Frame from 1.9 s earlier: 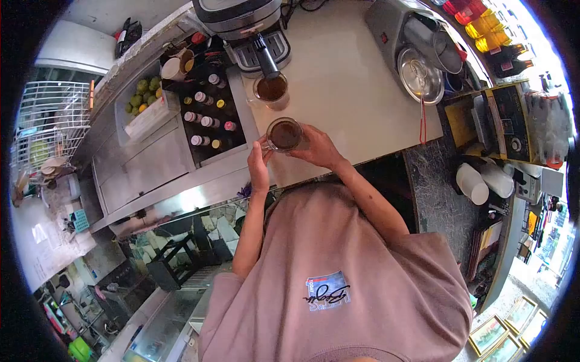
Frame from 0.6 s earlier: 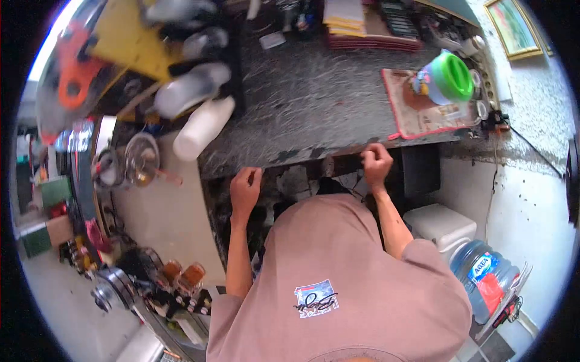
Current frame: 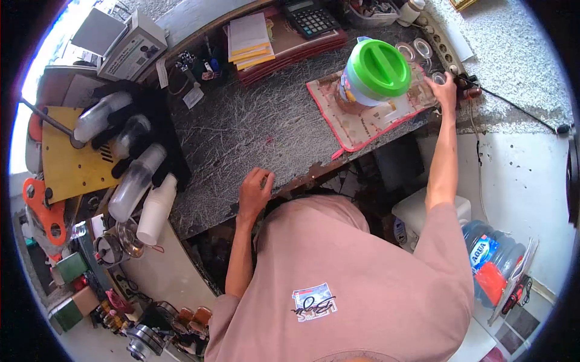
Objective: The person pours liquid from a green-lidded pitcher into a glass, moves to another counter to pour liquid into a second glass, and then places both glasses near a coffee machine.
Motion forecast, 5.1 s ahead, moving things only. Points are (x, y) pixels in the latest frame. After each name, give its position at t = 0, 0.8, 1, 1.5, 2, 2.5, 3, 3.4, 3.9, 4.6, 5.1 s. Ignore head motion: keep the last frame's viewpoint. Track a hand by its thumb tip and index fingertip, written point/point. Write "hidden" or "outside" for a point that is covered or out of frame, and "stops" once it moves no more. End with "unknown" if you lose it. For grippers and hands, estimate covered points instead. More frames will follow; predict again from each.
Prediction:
green-lidded plastic pitcher: (372, 74) (372, 74) (372, 74) (371, 76) (362, 76) (294, 118) (281, 133) (274, 141) stops
clear glass mug with handle: (438, 81) (291, 179) (244, 177) (225, 162) (226, 161) (218, 165) stops
left hand: (271, 176)/(269, 175) (301, 197)/(290, 155) (260, 185)/(241, 153) (248, 167)/(231, 143) (249, 173)/(232, 166) (247, 173)/(256, 175) stops
right hand: (426, 77)/(444, 72) (324, 161)/(309, 158) (277, 150)/(258, 155) (397, 89)/(390, 90) (402, 87)/(396, 77) (320, 114)/(341, 133) (292, 136)/(320, 141) (278, 147)/(303, 146) (272, 150)/(297, 147) (265, 154)/(294, 146) (263, 157)/(292, 146)

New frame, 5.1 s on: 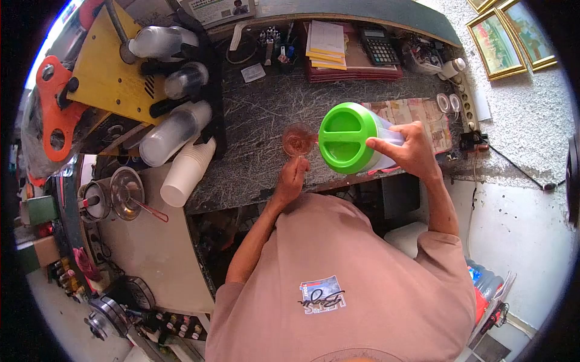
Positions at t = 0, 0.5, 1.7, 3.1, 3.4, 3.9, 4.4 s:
green-lidded plastic pitcher: (354, 138) (356, 138) (355, 137) (352, 137) (350, 138) (347, 138) (401, 122)
right hand: (368, 144)/(381, 145) (370, 144)/(383, 145) (366, 144)/(381, 145) (362, 143)/(377, 143) (361, 144)/(377, 144) (367, 141)/(373, 145) (446, 135)/(433, 134)

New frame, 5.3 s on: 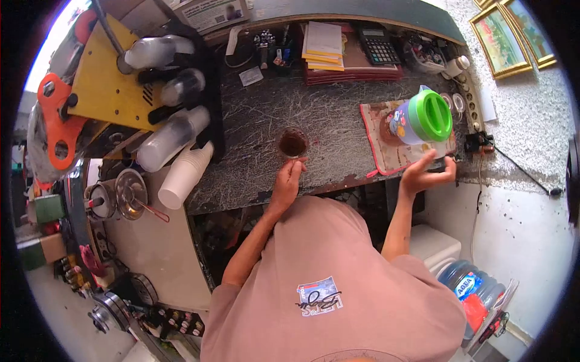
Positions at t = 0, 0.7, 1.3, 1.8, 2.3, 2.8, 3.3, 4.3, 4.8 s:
clear glass mug with handle: (293, 144) (278, 140) (233, 126) stops
clear glass mug with handle: (446, 100) (446, 100) (446, 100) (446, 100) (446, 100) (448, 108) (423, 196) (289, 148) (290, 146)
left hand: (296, 162)/(303, 168) (279, 161)/(283, 159) (235, 142)/(241, 147) (236, 152)/(237, 150) (290, 178)/(291, 178) (309, 185)/(308, 180) (314, 187)/(313, 184) (300, 158)/(273, 132) (304, 158)/(275, 132)
right hand: (436, 151)/(443, 154) (283, 156)/(286, 132) (243, 139)/(244, 116) (323, 169)/(321, 161) (442, 114)/(456, 109) (438, 108)/(454, 103) (436, 200)/(438, 197) (424, 153)/(432, 151) (444, 133)/(435, 136)

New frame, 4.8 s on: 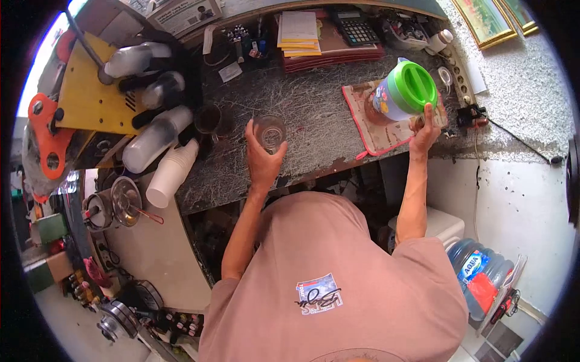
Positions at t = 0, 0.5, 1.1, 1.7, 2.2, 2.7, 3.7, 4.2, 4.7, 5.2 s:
green-lidded plastic pitcher: (403, 92) (358, 101) (317, 124) (312, 123) (312, 121) (310, 120) (310, 116) (308, 118) (305, 119) (322, 114)
left hand: (286, 144)/(255, 122) (282, 155)/(274, 152) (278, 155)/(280, 156) stops
right hand: (429, 104)/(420, 109) (387, 99)/(397, 115) (316, 133)/(338, 122) (301, 136)/(333, 119) (298, 135)/(328, 116) (297, 136)/(324, 113) (297, 130)/(321, 107) (295, 132)/(320, 107) (296, 131)/(319, 110) (339, 114)/(355, 118)

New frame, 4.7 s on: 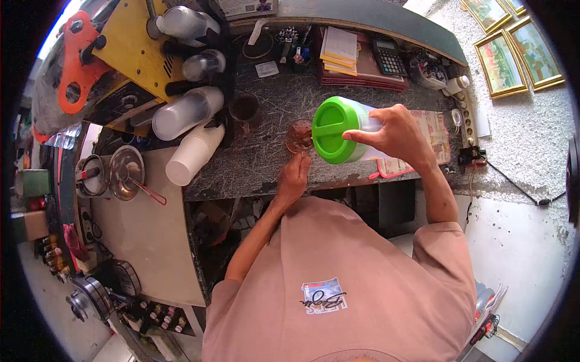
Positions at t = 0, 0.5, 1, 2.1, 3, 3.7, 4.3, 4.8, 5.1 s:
green-lidded plastic pitcher: (346, 130) (359, 130) (426, 128) (436, 133) (436, 133) (436, 133) (436, 133) (436, 133) hidden
clear glass mug with handle: (301, 137) (303, 136) (302, 136) (302, 136) (301, 140) (233, 205) (159, 271) (148, 291) (147, 296)
left hand: (307, 159)/(306, 160) (307, 159)/(307, 159) (307, 159)/(307, 161) (307, 158)/(300, 157) (314, 155)/(287, 130) (248, 210)/(213, 198) (166, 274)/(146, 271) (150, 293)/(138, 294) (149, 296)/(140, 299)
right hand: (349, 138)/(366, 125) (383, 132)/(390, 139) (460, 148)/(450, 143) (395, 131)/(406, 130) (297, 153)/(302, 126) (243, 209)/(230, 185) (171, 273)/(152, 258) (159, 292)/(144, 282) (158, 297)/(141, 289)

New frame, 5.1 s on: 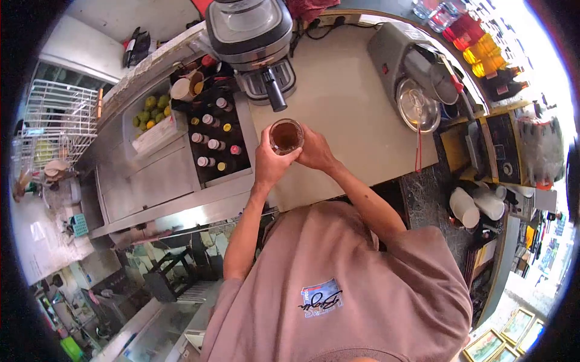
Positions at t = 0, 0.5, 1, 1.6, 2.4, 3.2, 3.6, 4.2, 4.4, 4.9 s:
clear glass mug with handle: (286, 137) (276, 134) (278, 133) (273, 127) (272, 123) stops
left hand: (300, 148)/(279, 124) (290, 144)/(268, 122) (290, 147)/(268, 129) (269, 141)/(266, 122) (262, 133)/(265, 126) (262, 137)/(259, 131) (262, 136)/(262, 134) (269, 158)/(263, 151) (289, 163)/(287, 158) (378, 181)/(378, 179)
right hand: (286, 152)/(290, 123) (278, 148)/(279, 120) (279, 147)/(282, 122) (273, 144)/(280, 119) (268, 142)/(281, 115) (275, 141)/(285, 115) (277, 140)/(284, 116) (304, 144)/(306, 127) (339, 159)/(338, 154) (407, 213)/(406, 210)

